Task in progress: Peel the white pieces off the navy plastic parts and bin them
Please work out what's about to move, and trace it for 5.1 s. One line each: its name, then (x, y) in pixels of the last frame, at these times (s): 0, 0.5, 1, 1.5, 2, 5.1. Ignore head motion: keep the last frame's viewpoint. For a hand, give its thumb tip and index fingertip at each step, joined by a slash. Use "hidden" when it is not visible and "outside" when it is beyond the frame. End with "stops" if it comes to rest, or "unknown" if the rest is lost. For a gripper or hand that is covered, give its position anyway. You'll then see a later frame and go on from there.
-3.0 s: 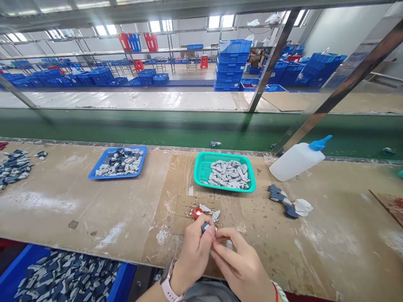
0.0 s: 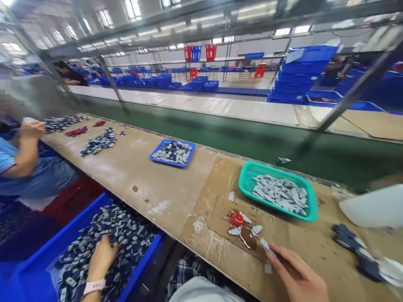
navy plastic part: hidden (182, 226) (246, 227) (256, 234) (263, 244) hidden
white plastic piece: hidden (254, 236) (276, 229) (264, 234) (274, 249) hidden
left hand: (121, 240)/(118, 234) (190, 238)/(193, 224) (262, 238)/(253, 233) (274, 248)/(271, 240) (288, 258)/(277, 250) (226, 135)/(226, 136)

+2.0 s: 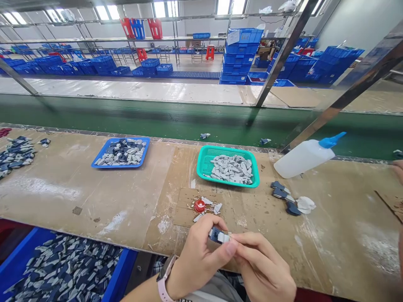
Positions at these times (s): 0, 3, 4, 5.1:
navy plastic part: hidden (174, 122) (203, 217) hidden
white plastic piece: hidden (223, 215) (212, 221) hidden
left hand: (234, 242)/(227, 234) (177, 127)/(177, 127) (214, 226)/(212, 213) unknown
right hand: (236, 249)/(229, 250) (231, 218)/(224, 217) (223, 229)/(216, 226) (223, 168)/(220, 170)

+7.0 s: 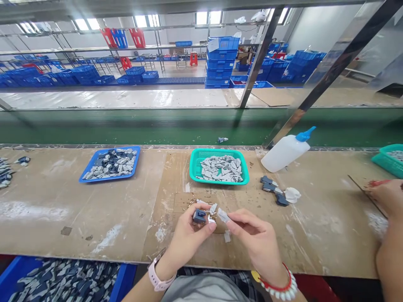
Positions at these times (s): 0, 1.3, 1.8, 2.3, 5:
white plastic piece: hidden hidden (217, 189) (230, 213) hidden
right hand: (228, 223)/(227, 218) (212, 179)/(216, 179) (218, 186)/(215, 185) (232, 220)/(227, 214) (200, 176)/(206, 178)

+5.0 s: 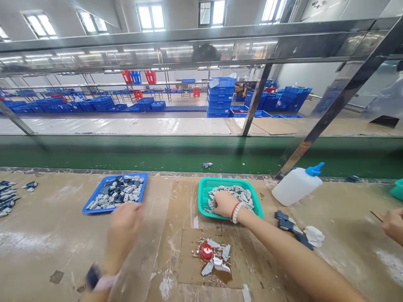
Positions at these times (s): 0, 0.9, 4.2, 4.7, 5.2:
navy plastic part: hidden hidden hidden (176, 240) (173, 297)
white plastic piece: hidden hidden (254, 238) (250, 249) (227, 270)
left hand: (157, 201)/(160, 199) (194, 157)/(195, 156) (242, 160)/(241, 154) (180, 241)/(181, 237) (179, 296)/(179, 296)

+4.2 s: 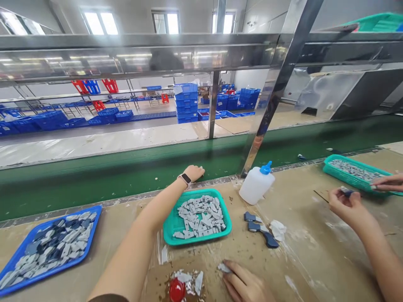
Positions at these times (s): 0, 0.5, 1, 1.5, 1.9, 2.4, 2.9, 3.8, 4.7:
white plastic piece: (224, 268) (223, 279) outside outside outside hidden hidden hidden hidden
navy plastic part: hidden hidden hidden hidden hidden (212, 178) (212, 178) (206, 165) (110, 270)
left hand: (207, 171)/(206, 165) outside outside outside outside unknown
right hand: (240, 269)/(229, 265) (229, 285)/(219, 280) outside outside outside (189, 226)/(187, 233) (185, 230)/(191, 232) (235, 266)/(230, 268) (216, 300)/(211, 294)

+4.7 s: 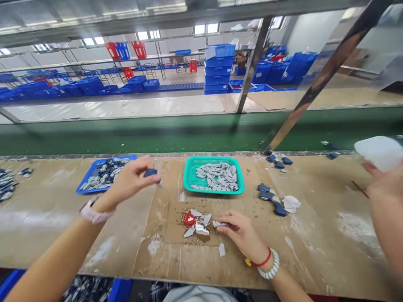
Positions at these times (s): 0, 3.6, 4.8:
navy plastic part: hidden (208, 140) (192, 235)
white plastic piece: hidden (236, 230) (203, 234)
left hand: (161, 178)/(152, 178) (214, 134)/(212, 130) (206, 244)/(203, 232)
right hand: (217, 226)/(214, 223) (240, 234)/(233, 229) (210, 241)/(206, 236)

